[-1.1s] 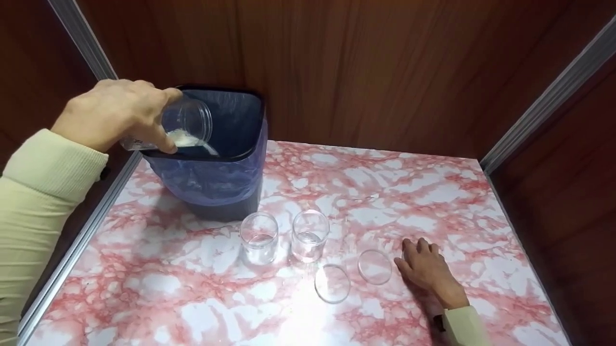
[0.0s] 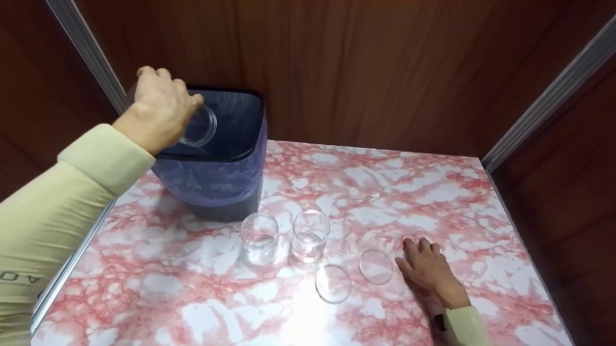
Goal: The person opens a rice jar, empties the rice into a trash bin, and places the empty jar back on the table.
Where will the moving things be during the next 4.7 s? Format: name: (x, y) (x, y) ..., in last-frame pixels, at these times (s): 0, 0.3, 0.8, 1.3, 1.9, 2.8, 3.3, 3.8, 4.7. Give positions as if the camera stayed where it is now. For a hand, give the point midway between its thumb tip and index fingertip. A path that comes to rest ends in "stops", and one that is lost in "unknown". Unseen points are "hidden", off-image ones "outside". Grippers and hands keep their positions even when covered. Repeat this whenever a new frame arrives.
clear plastic rice jar: (173, 115) (175, 117) (192, 115) (189, 110) (165, 114) (170, 120) (177, 121) (185, 161) (196, 228)
left hand: (190, 111) (201, 115) (219, 119) (212, 112) (193, 110) (179, 123) (183, 116) (189, 156) (201, 226)

